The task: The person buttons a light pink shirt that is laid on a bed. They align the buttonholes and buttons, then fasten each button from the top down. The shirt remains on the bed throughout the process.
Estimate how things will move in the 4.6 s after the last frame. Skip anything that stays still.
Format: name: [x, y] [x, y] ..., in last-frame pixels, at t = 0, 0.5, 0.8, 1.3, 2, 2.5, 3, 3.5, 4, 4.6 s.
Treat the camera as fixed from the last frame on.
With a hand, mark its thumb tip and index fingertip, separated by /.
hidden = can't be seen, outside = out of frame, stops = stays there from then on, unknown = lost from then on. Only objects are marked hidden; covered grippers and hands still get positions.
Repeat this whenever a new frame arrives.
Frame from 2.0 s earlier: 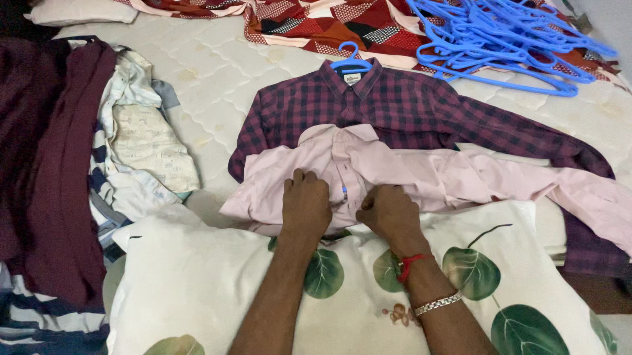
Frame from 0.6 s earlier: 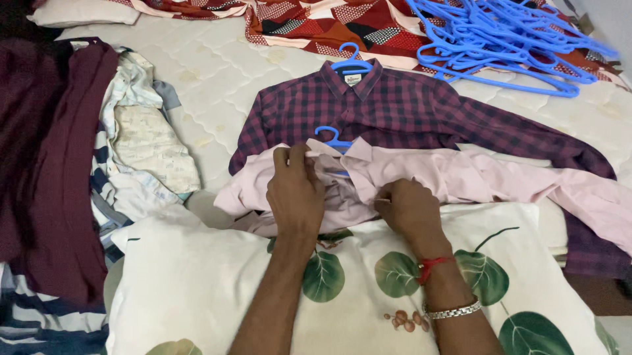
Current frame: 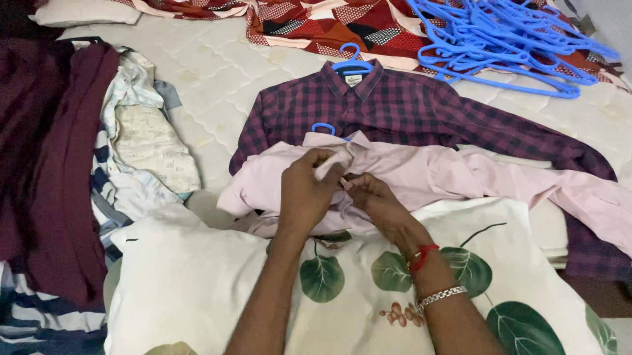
light pink shirt: [360, 182] [367, 182] [370, 181] [399, 151] [391, 167] [384, 172] [366, 174] stops
blue plastic hanger: [329, 133] [339, 139] [343, 139] [491, 94] [417, 85] [370, 79] [356, 118] stops
left hand: [339, 166]/[334, 157] [354, 224]/[372, 192] [364, 229]/[380, 204] [275, 179]/[267, 155] [345, 195]/[332, 174] [356, 169]/[351, 194] [338, 219]/[325, 202] [341, 207]/[329, 184] [343, 204]/[335, 191] [348, 168]/[359, 176]
right hand: [349, 188]/[348, 187] [368, 159]/[365, 167] [376, 167]/[370, 170] [463, 138]/[464, 136] [414, 137]/[413, 149] [389, 151]/[392, 140] [361, 214]/[374, 195] [429, 161]/[431, 155] [444, 206]/[441, 167] [406, 193]/[400, 169]

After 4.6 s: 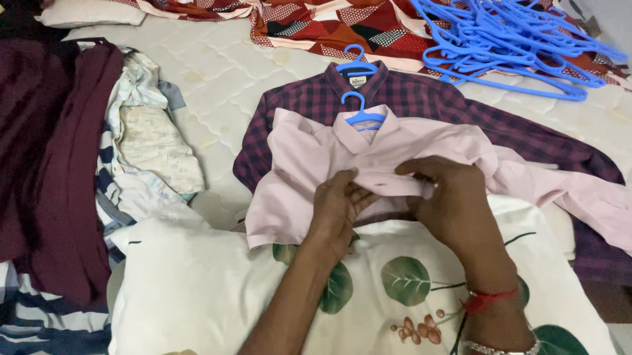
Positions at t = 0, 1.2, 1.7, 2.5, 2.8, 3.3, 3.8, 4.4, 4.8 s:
light pink shirt: [375, 176] [376, 183] [369, 185] [369, 192] [367, 192] [365, 191] stops
left hand: [353, 170]/[364, 177] [353, 210]/[349, 181] [373, 241]/[380, 226] [351, 215]/[336, 208] [348, 214]/[336, 208] [349, 212]/[336, 207] [340, 204]/[329, 205] [323, 207]/[323, 204] [352, 186]/[346, 180]

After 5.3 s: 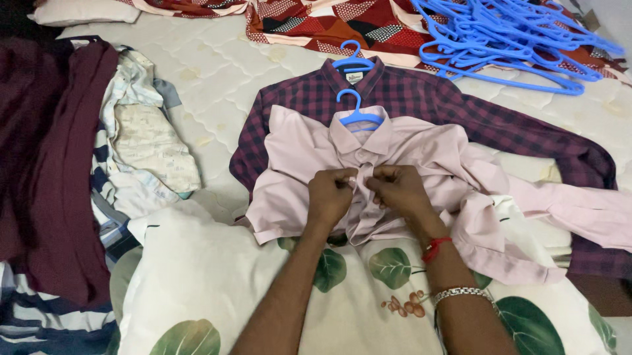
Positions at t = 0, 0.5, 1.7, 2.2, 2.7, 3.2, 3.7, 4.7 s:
left hand: [347, 185]/[356, 168] [351, 183]/[354, 171] [351, 186]/[349, 177] [356, 181]/[349, 178] [355, 180]/[352, 175] [357, 178]/[356, 177] [348, 181]/[348, 170] [351, 176]/[335, 163]
right hand: [367, 182]/[367, 184] [368, 184]/[367, 184] [369, 185]/[365, 187] [369, 185]/[365, 186] [370, 180]/[364, 179] [364, 184]/[366, 181] [354, 193]/[363, 178] [363, 178]/[362, 179]

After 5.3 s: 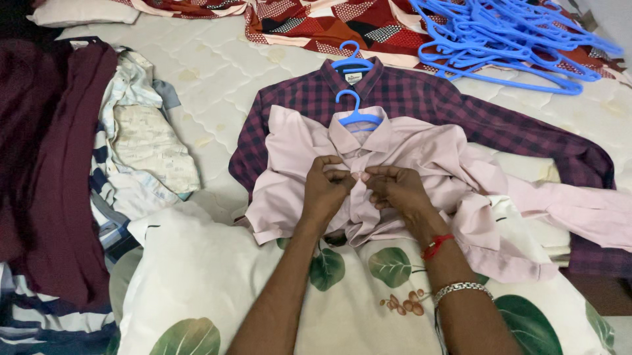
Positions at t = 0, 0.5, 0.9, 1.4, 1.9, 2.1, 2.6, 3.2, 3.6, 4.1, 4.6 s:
light pink shirt: [360, 182] [362, 182] [365, 181] [374, 184] [369, 143] [366, 148] [366, 148] [374, 150] [372, 153] [373, 154] [372, 165]
blue plastic hanger: [357, 116] [357, 116] [357, 116] [362, 130] [394, 27] [370, 64] [373, 65] [373, 65] [373, 65] [373, 65] [378, 85]
left hand: [357, 179]/[342, 161] [365, 209]/[351, 183] [357, 207]/[355, 192] [364, 190]/[359, 179] [355, 192]/[347, 186] [339, 186]/[333, 173] [310, 198]/[307, 184] [343, 234]/[337, 219] [359, 190]/[345, 184] [341, 204]/[339, 195] [355, 225]/[342, 221]
right hand: [364, 177]/[365, 178] [366, 182]/[369, 187] [374, 156]/[383, 138] [371, 171]/[372, 141] [384, 58]/[396, 39] [374, 78]/[378, 56] [388, 192]/[386, 178] [405, 208]/[398, 196] [372, 194]/[395, 189] [374, 189]/[374, 174] [384, 204]/[395, 198]

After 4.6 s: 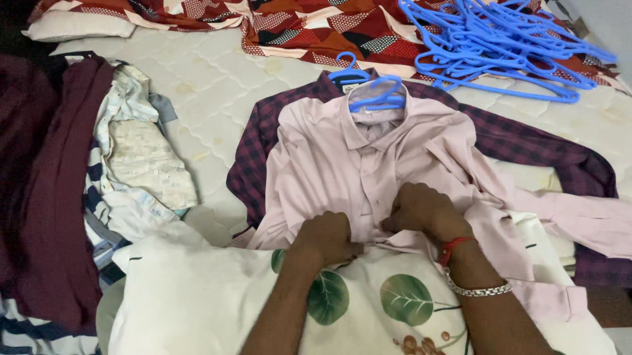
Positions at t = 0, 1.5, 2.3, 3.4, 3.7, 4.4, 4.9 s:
light pink shirt: [373, 182] [370, 191] [373, 193] [375, 182] [375, 170] [373, 179] [376, 181]
blue plastic hanger: [378, 101] [379, 127] [379, 127] [388, 107] [388, 82] [368, 105] [368, 105]
left hand: [357, 247]/[343, 241] [354, 206]/[346, 205] [356, 194]/[353, 188] stops
right hand: [387, 223]/[397, 216] [371, 190]/[382, 194] [387, 178]/[394, 158] [387, 114]/[398, 107] [392, 44]/[402, 45] [359, 180]/[370, 160] [402, 194]/[395, 184]

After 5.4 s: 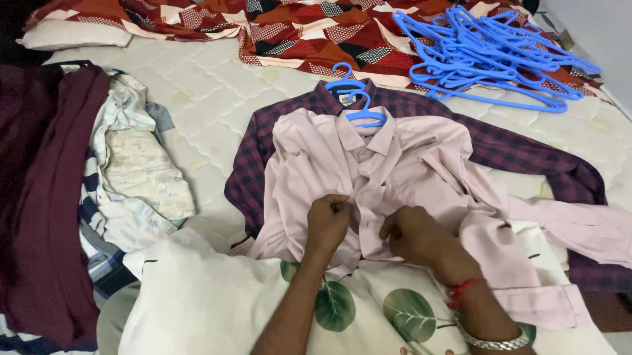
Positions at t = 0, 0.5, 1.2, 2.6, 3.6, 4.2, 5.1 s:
left hand: [347, 203]/[346, 197] [346, 200]/[352, 205] [357, 196]/[350, 189] [345, 202]/[342, 196] [346, 206]/[344, 207] [354, 194]/[353, 197] [355, 195]/[352, 195]
right hand: [394, 244]/[387, 234] [457, 261]/[436, 248] [531, 252]/[506, 231] [371, 201]/[379, 186] [377, 200]/[376, 203] [365, 202]/[367, 189] [367, 196]/[367, 184]

